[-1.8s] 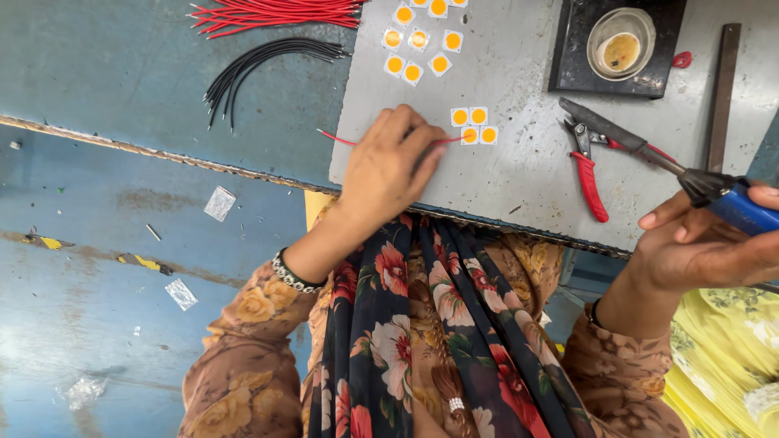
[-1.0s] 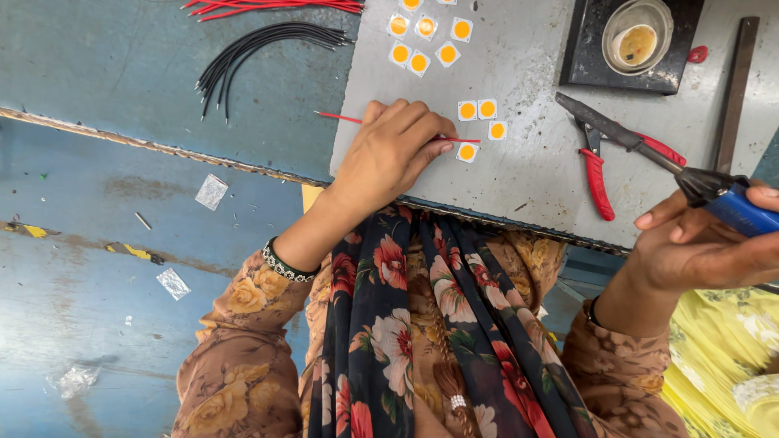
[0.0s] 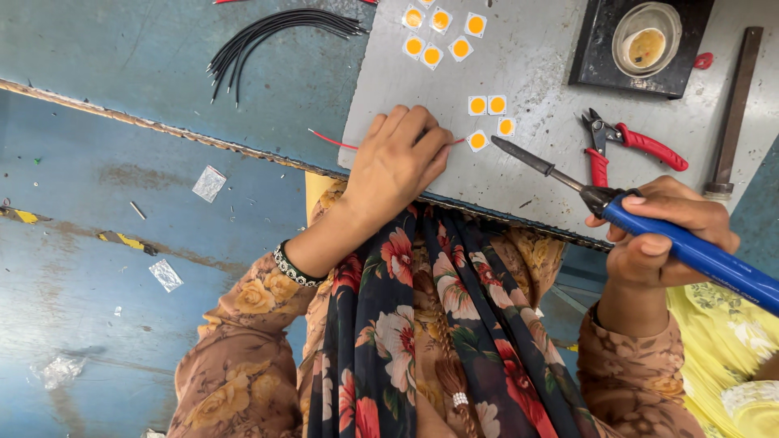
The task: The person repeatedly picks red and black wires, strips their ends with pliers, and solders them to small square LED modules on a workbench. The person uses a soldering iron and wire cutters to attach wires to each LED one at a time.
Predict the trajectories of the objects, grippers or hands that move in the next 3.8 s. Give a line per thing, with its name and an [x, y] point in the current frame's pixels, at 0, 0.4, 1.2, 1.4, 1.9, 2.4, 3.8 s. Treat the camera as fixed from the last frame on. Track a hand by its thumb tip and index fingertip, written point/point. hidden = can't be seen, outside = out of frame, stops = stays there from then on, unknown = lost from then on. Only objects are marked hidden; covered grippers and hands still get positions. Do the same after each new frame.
blue soldering iron: [633, 214] [614, 209] [583, 205] [578, 204] [575, 206] [565, 209] [637, 195]
left hand: [446, 151]/[445, 143] [432, 139]/[446, 128] stops
right hand: [651, 245]/[643, 193] [617, 213]/[619, 180] [549, 195]/[558, 176] [543, 195]/[556, 176] [538, 196]/[551, 177] [532, 197]/[545, 183] [670, 212]/[673, 181]

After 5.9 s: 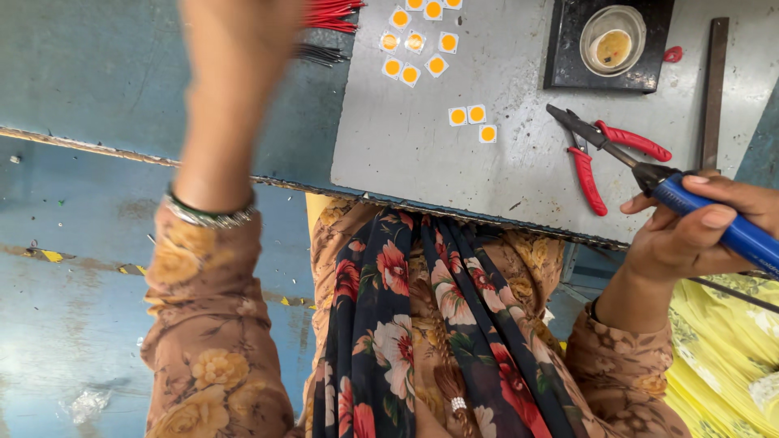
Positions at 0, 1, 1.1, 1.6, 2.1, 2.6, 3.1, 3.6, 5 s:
blue soldering iron: [672, 190] [681, 186] [681, 185] [680, 185] [677, 187] [659, 187] [617, 214] [605, 216] [544, 223]
red wire: hidden [437, 133] [441, 135] [435, 139] [400, 136] [405, 143] [383, 155] stops
square LED module: [487, 134] [487, 134] [487, 134] [477, 153] [466, 156] [465, 163] stops
right hand: [719, 210]/[707, 177] [732, 213]/[730, 180] [731, 214]/[727, 180] [735, 216]/[723, 182] [730, 215]/[729, 182] [710, 213]/[703, 180] [652, 227]/[645, 197] [617, 224]/[610, 193] [521, 222]/[533, 204]

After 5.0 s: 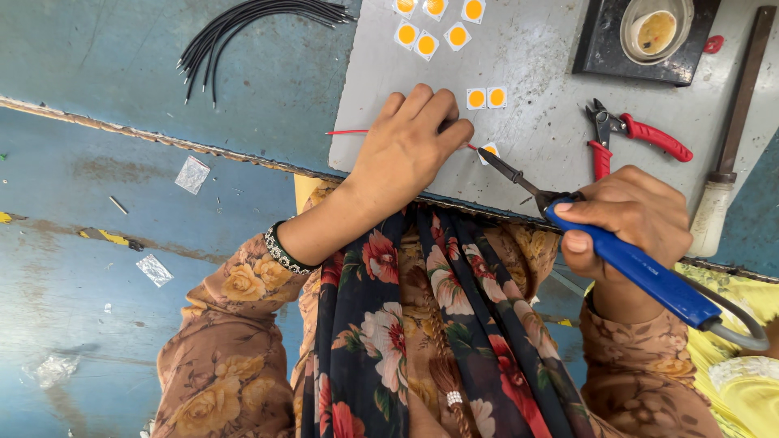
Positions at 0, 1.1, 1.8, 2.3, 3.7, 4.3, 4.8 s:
blue soldering iron: [584, 229] [595, 218] [590, 209] hidden hidden hidden hidden
red-handled wire cutters: [618, 137] [618, 137] [618, 137] [618, 137] [562, 202] [538, 218] [535, 221]
red wire: [402, 134] [401, 130] [398, 128] [406, 129] [448, 147] [455, 174] [451, 174]
left hand: [449, 141]/[460, 135] [447, 141]/[459, 132] [457, 135]/[455, 129] [465, 141]/[460, 131] [504, 161]/[511, 147] [508, 189]/[521, 169] [502, 189]/[518, 173]
right hand: [561, 227]/[570, 205] [580, 209]/[583, 190] [585, 207]/[581, 191] outside [546, 221]/[596, 162] [518, 240]/[543, 191] [515, 243]/[540, 190]

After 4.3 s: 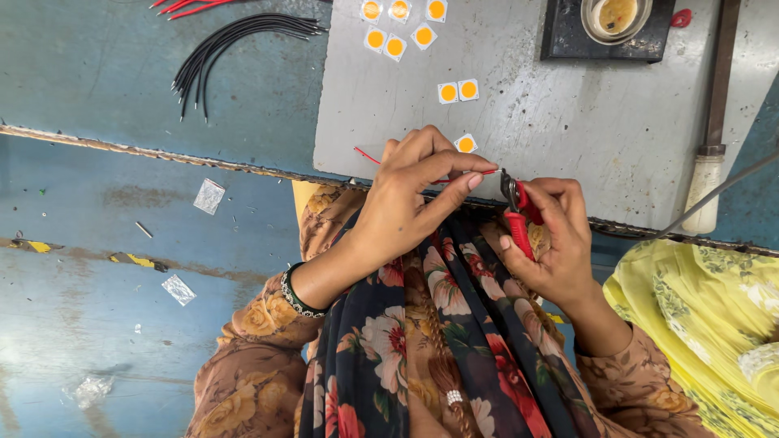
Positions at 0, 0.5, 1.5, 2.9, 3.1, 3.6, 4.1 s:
blue soldering iron: hidden hidden hidden hidden [615, 197] [560, 211] [556, 211]
red-handled wire cutters: [520, 213] [516, 216] [514, 220] [597, 118] stops
red wire: [426, 175] [422, 176] [420, 178] [382, 117] stops
left hand: [478, 186]/[489, 166] [473, 187]/[486, 170] [469, 189]/[484, 175] [443, 137]/[443, 128] [443, 138]/[442, 130] [443, 138]/[438, 132] [442, 139]/[436, 132]
right hand: [502, 236]/[521, 185] [500, 239]/[518, 184] [503, 238]/[519, 197] [728, 170]/[741, 160] [625, 217]/[655, 196] [561, 223]/[589, 202] [549, 225]/[576, 206]

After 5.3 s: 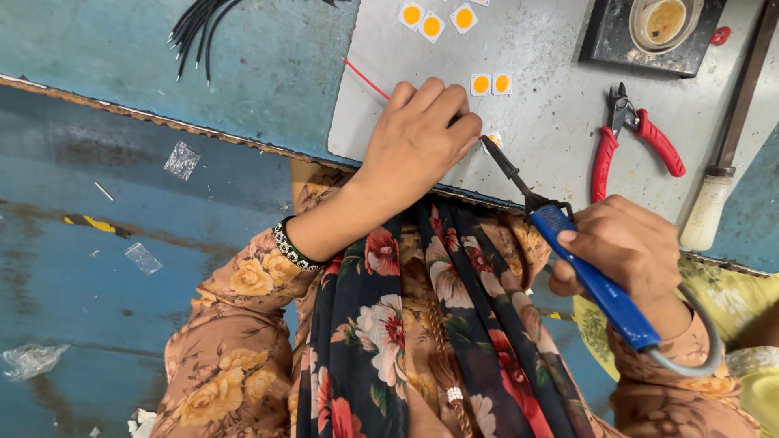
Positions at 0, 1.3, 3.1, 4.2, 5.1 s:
blue soldering iron: [562, 237] outside hidden [778, 114] [703, 215]
red wire: [409, 109] [309, 42] hidden hidden hidden
red wire: hidden hidden hidden [432, 85] [406, 91]
square LED module: [492, 142] [442, 55] hidden hidden hidden
square LED module: [481, 84] [481, 84] [481, 84] [499, 112] [497, 126]
left hand: [472, 142]/[466, 135] [398, 61]/[397, 51] unknown
right hand: [561, 245]/[585, 233] outside/[751, 226] unknown

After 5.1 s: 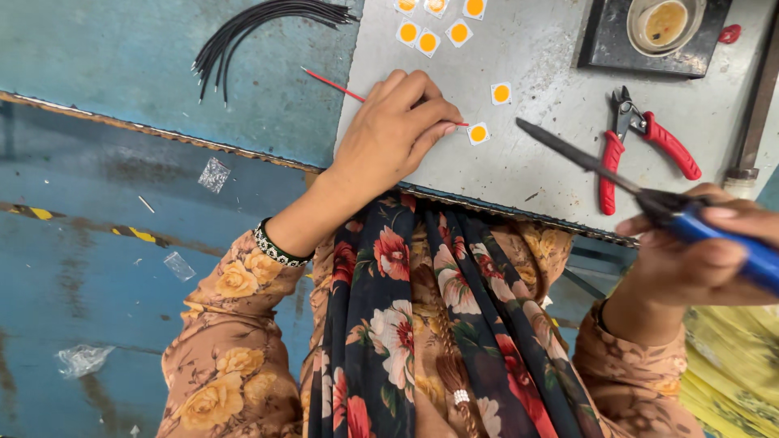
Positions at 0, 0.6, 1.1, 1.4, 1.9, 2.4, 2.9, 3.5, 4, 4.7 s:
blue soldering iron: [682, 215] [599, 216] [589, 214] [581, 213] [550, 216] [591, 215] [729, 188] [740, 186] [734, 189] [734, 198]
square LED module: [478, 133] [478, 133] [478, 133] [478, 133] [478, 133] [478, 133] [479, 152] hidden hidden hidden
square LED module: [500, 94] [500, 94] [500, 94] [500, 94] [500, 94] [500, 94] [500, 94] [500, 94] [500, 94] [484, 101]
left hand: [452, 129]/[455, 119] [451, 131]/[450, 124] [450, 129]/[450, 126] [449, 127]/[448, 125] [441, 129]/[446, 122] [441, 128]/[445, 122] [455, 149]/[452, 140] unknown
right hand: [729, 248]/[728, 215] [582, 211]/[612, 193] [557, 206]/[591, 187] [540, 200]/[578, 191] [515, 198]/[545, 195] [561, 202]/[595, 191] outside/[768, 191] outside [777, 233]/outside [776, 236]/outside

